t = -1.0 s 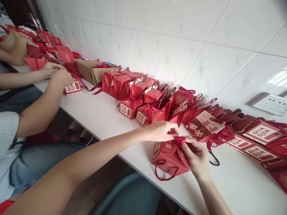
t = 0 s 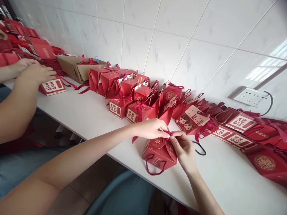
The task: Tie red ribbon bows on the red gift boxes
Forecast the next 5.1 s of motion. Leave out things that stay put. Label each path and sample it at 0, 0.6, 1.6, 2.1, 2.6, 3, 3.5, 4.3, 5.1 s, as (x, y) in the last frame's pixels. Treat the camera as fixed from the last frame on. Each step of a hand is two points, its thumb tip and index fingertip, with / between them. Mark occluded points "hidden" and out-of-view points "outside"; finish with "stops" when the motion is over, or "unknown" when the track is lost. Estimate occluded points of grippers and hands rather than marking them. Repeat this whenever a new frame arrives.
red gift box with rope handle: (159, 153) (159, 153) (154, 146) (160, 152) (160, 152) (161, 150) (161, 150) (163, 153) (163, 154)
red satin ribbon: (170, 136) (168, 137) (167, 137) (167, 137) (167, 136) (163, 139) (164, 140) (160, 140) (166, 141)
left hand: (171, 137)/(168, 140) (169, 134)/(168, 142) (168, 139)/(167, 139) (168, 134)/(165, 139) (165, 131)/(161, 138) (156, 135)/(153, 139) (153, 136)/(151, 140) (156, 139)/(153, 147) (156, 140)/(165, 136)

